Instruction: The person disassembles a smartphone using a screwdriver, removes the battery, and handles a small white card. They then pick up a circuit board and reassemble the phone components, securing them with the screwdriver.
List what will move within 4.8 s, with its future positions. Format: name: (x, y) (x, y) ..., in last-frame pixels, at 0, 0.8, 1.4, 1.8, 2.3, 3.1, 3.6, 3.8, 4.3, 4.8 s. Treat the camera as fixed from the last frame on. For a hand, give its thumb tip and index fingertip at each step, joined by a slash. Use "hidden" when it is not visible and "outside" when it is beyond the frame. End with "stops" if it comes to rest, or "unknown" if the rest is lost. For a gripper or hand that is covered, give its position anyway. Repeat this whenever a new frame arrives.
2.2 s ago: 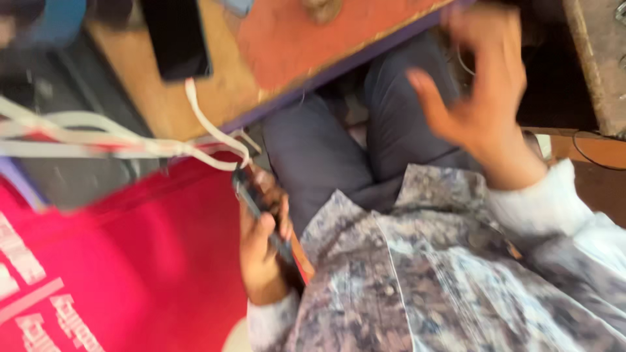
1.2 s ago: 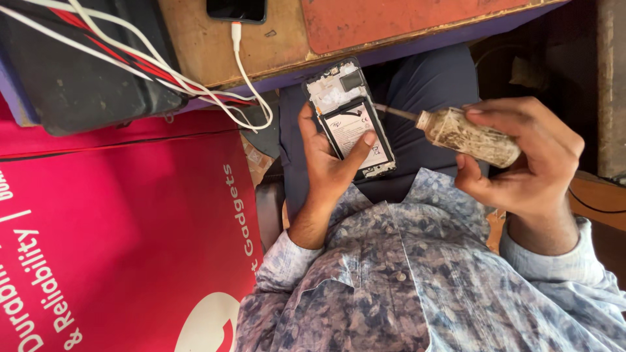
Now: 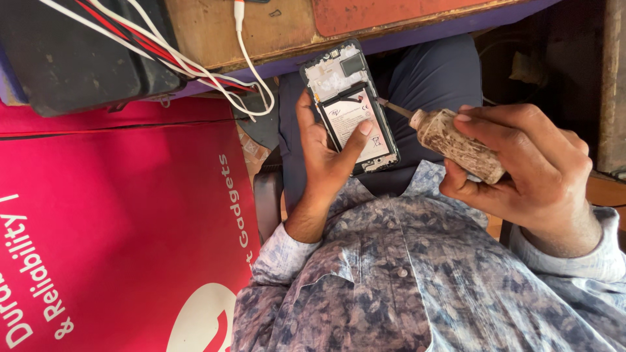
opened smartphone frame: (350, 108) (338, 101) (348, 105) (349, 103) (347, 102) (348, 103) stops
white phone battery: (356, 125) (344, 116) (354, 118) (356, 116) (356, 116) (356, 116) (356, 116) (356, 117) stops
dirty squeeze bottle with nozzle: (458, 145) (468, 172) (472, 158) (462, 143) (456, 137) (457, 142) (460, 146) (460, 147) (464, 154) (577, 89)
left hand: (365, 125)/(318, 82) (350, 119)/(306, 82) (362, 124)/(320, 84) (367, 127)/(323, 85) (368, 127)/(323, 85) (368, 127)/(322, 85) (366, 127)/(322, 85) (366, 128)/(323, 86) (363, 128)/(319, 85) (359, 126)/(317, 81)
right hand: (441, 152)/(464, 119) (451, 179)/(470, 148) (447, 164)/(486, 135) (427, 151)/(470, 120) (419, 145)/(460, 115) (421, 149)/(463, 120) (424, 153)/(464, 123) (423, 153)/(465, 123) (434, 162)/(471, 132) (571, 111)/(616, 75)

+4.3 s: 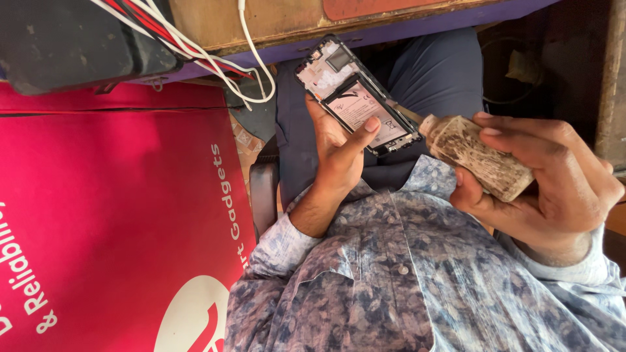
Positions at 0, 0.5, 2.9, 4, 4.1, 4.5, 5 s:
opened smartphone frame: (358, 96) (358, 100) (373, 53) outside outside outside outside
white phone battery: (364, 110) (364, 115) (384, 78) outside outside outside outside
dirty squeeze bottle with nozzle: (477, 156) (607, 94) hidden hidden hidden hidden hidden
thin metal pry tool: hidden hidden hidden outside outside (611, 19) (561, 40)
left hand: (374, 124)/(329, 75) (371, 122)/(328, 71) (407, 82)/(350, 21) outside outside outside outside
right hand: (451, 164)/(496, 135) (597, 119)/outside unknown

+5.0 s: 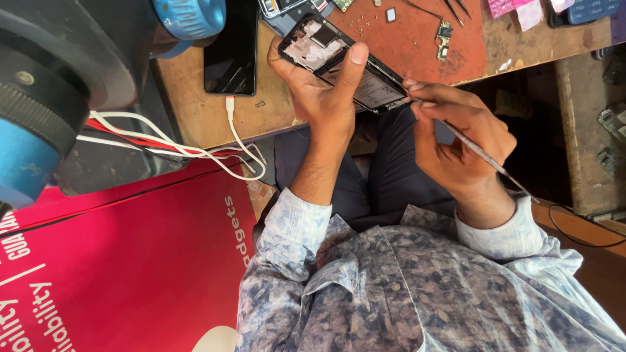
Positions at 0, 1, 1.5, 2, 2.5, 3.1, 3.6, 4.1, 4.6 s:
white phone battery: (364, 83) (368, 91) (363, 67) (354, 80) (352, 75) (361, 87) stops
thin metal pry tool: (473, 147) (517, 82) (488, 149) (506, 97) (452, 168) (481, 127) (455, 141) (474, 126) (477, 120)
left hand: (359, 54)/(298, 35) (364, 63)/(304, 34) (381, 77)/(306, 15) (375, 93)/(328, 36) (374, 89)/(327, 38) (362, 86)/(324, 36) (360, 83)/(320, 32) stops
right hand: (413, 100)/(432, 105) (433, 87)/(456, 83) (428, 94)/(438, 108) (420, 97)/(439, 95) (407, 108)/(419, 117) (409, 99)/(419, 100) (406, 99)/(414, 105) (406, 95)/(416, 96) (407, 94)/(416, 93)

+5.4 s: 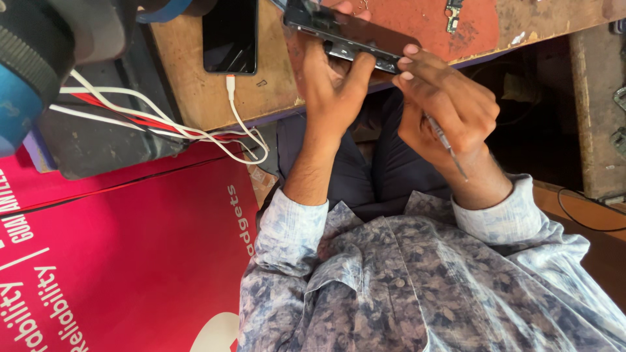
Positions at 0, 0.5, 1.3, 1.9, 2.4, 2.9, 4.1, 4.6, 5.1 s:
opened smartphone frame: (350, 31) (348, 33) (343, 24) (357, 20) (363, 16) (372, 15) (444, 36) stops
white phone battery: (360, 57) (359, 57) (360, 47) (366, 48) (366, 43) (366, 41) (356, 47) (369, 51) (341, 71)
thin metal pry tool: (440, 135) (445, 131) (452, 107) (461, 106) (471, 92) (480, 75) hidden (478, 10) hidden
left hand: (366, 54)/(344, 10) (366, 55)/(346, 13) (366, 44)/(347, 14) (373, 41)/(354, 20) (368, 37)/(344, 9) (367, 36)/(341, 5) (354, 53)/outside (367, 57)/outside (334, 77)/(320, 15)
right hand: (402, 70)/(407, 77) (406, 66)/(407, 73) (407, 55)/(409, 59) (408, 50)/(414, 54) (415, 43)/(419, 46) (419, 36)/(421, 37) outside (497, 1)/(508, 3) unknown

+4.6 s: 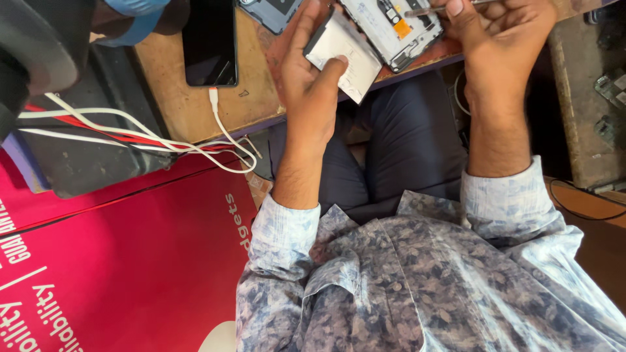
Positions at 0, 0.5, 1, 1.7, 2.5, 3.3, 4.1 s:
white phone battery: (343, 56) (317, 76) (334, 104) (377, 130) (386, 147) (381, 121) (361, 133)
left hand: (343, 62)/(315, 4) (310, 82)/(292, 25) (316, 109)/(310, 54) (360, 130)/(355, 104) (359, 135)/(364, 124) (372, 144)/(382, 138) (347, 128)/(356, 123)

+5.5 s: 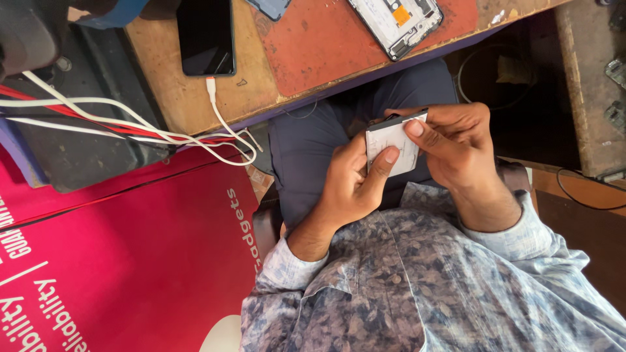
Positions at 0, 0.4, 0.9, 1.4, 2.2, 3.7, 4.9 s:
white phone battery: (395, 144) (401, 147) (400, 150) (401, 153) (375, 127) (382, 117) (360, 125)
left hand: (393, 154)/(398, 135) (399, 159)/(402, 137) (397, 160)/(403, 140) (402, 159)/(404, 138) (360, 128)/(384, 108) (363, 137)/(373, 120) (340, 130)/(350, 117)
right hand: (410, 124)/(396, 117) (426, 125)/(407, 123) (439, 135)/(402, 123) (426, 119)/(407, 127) (399, 144)/(386, 125) (402, 136)/(386, 145) (378, 144)/(376, 159)

